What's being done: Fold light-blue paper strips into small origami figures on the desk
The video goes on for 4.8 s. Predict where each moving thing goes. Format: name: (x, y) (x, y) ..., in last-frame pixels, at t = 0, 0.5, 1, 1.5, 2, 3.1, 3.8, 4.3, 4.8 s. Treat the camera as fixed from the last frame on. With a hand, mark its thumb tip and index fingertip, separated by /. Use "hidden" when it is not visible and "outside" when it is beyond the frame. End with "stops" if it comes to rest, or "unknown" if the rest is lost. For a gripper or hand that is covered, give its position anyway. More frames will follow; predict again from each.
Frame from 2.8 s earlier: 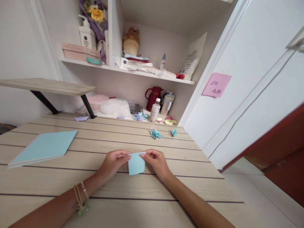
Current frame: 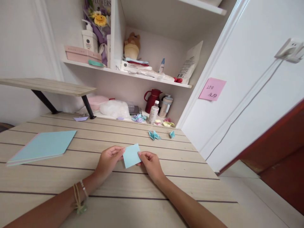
small light-blue origami paper: (132, 156) (135, 171) (139, 168) (132, 153) (133, 148) (139, 156) (139, 153) (134, 153) (131, 154)
left hand: (127, 151)/(126, 151) (131, 160)/(132, 156) (131, 167)/(135, 158) (126, 152)/(126, 155) (129, 156)/(130, 153) (132, 161)/(132, 158) (132, 161)/(133, 160) (134, 162)/(135, 163) (134, 161)/(135, 162)
right hand: (140, 153)/(138, 161) (142, 163)/(140, 167) (144, 155)/(141, 158) (149, 154)/(145, 142) (140, 161)/(139, 157) (142, 156)/(148, 158) (142, 155)/(147, 159) (141, 158)/(145, 150) (139, 160)/(143, 150)

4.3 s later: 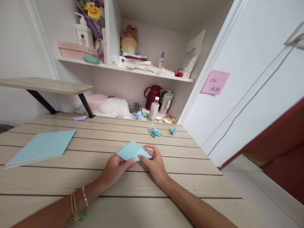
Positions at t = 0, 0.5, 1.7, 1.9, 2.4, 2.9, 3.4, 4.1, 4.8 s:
small light-blue origami paper: (133, 151) (131, 153) (133, 148) (133, 149) (133, 152) (136, 159) (137, 158) (138, 158) (135, 157)
left hand: (134, 161)/(135, 161) (134, 160)/(135, 161) (127, 152)/(129, 157) (130, 156)/(131, 162) (131, 159)/(132, 157) (133, 164)/(136, 163) (134, 164)/(137, 161) (133, 160)/(136, 162) (132, 157)/(133, 160)
right hand: (141, 156)/(145, 149) (139, 158)/(143, 149) (138, 163)/(138, 158) (140, 157)/(140, 156) (140, 162)/(140, 155) (139, 164)/(138, 160) (138, 163)/(141, 151) (138, 160)/(144, 148) (141, 155)/(139, 151)

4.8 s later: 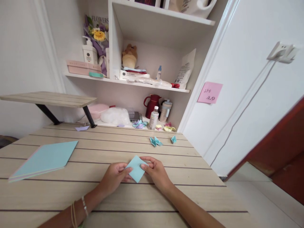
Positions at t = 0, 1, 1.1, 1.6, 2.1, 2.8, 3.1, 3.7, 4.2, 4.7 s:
small light-blue origami paper: (136, 168) (135, 163) (137, 161) (140, 163) (140, 164) (139, 163) (139, 163) (137, 163) (139, 160) (136, 159)
left hand: (134, 168)/(134, 172) (129, 163)/(130, 168) (129, 163)/(130, 162) (133, 172)/(133, 169) (135, 173)/(136, 167) (136, 170)/(138, 172) (136, 175)/(136, 174) (134, 172)/(132, 172) (136, 169)/(137, 163) (136, 167)/(138, 168)
right hand: (142, 166)/(141, 162) (143, 164)/(142, 169) (144, 164)/(142, 164) (145, 163)/(146, 167) (143, 164)/(147, 167) (138, 171)/(145, 156) (138, 171)/(144, 159) (162, 150)/(164, 144) (140, 166)/(138, 163) (141, 165)/(145, 153)

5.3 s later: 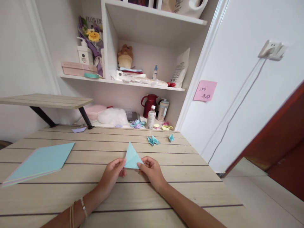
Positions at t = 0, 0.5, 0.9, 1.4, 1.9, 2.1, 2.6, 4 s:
small light-blue origami paper: (133, 158) (132, 163) (133, 166) (133, 164) (135, 167) (135, 169) (138, 180) (136, 182)
left hand: (128, 161)/(127, 167) (128, 164)/(130, 166) (128, 164)/(130, 165) (128, 163)/(127, 167) (130, 165)/(128, 171) (130, 166)/(129, 171) (133, 168)/(135, 170) (133, 173)/(134, 174)
right hand: (139, 164)/(140, 165) (138, 165)/(138, 167) (140, 167)/(136, 166) (140, 163)/(138, 159) (141, 171)/(136, 163) (140, 169)/(138, 167) (141, 172)/(134, 168) (138, 170)/(137, 161)

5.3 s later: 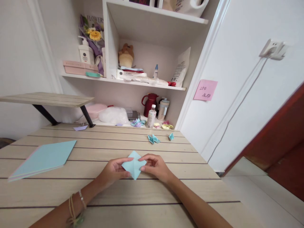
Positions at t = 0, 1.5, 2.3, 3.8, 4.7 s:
small light-blue origami paper: (134, 165) (135, 167) (135, 166) (138, 171) (133, 161)
left hand: (131, 176)/(134, 160) (129, 164)/(131, 166) (133, 165)/(135, 163) (135, 173)/(137, 170) (129, 166)/(129, 160)
right hand: (142, 171)/(139, 162) (141, 165)/(142, 166) (138, 164)/(141, 157) (143, 157)/(144, 150) (143, 164)/(140, 162)

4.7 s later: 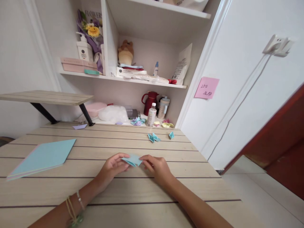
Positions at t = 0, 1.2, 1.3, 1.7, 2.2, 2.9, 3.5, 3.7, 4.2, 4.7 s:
small light-blue origami paper: (133, 160) (133, 164) (133, 164) (132, 164) (132, 163) (135, 165) (133, 170) (133, 171) (133, 167) (130, 167)
left hand: (129, 165)/(129, 159) (131, 174)/(131, 161) (131, 173)/(131, 161) (131, 176)/(132, 161) (130, 168)/(132, 163) (131, 164)/(132, 160) (132, 167)/(134, 165) (133, 169)/(134, 163) (130, 165)/(131, 157) (128, 164)/(127, 162)
right hand: (144, 163)/(141, 161) (141, 167)/(140, 162) (141, 168)/(140, 163) (141, 164)/(140, 162) (138, 175)/(137, 161) (142, 160)/(144, 155) (135, 170)/(138, 159) (135, 170)/(139, 161) (141, 160)/(138, 156) (142, 174)/(138, 164)

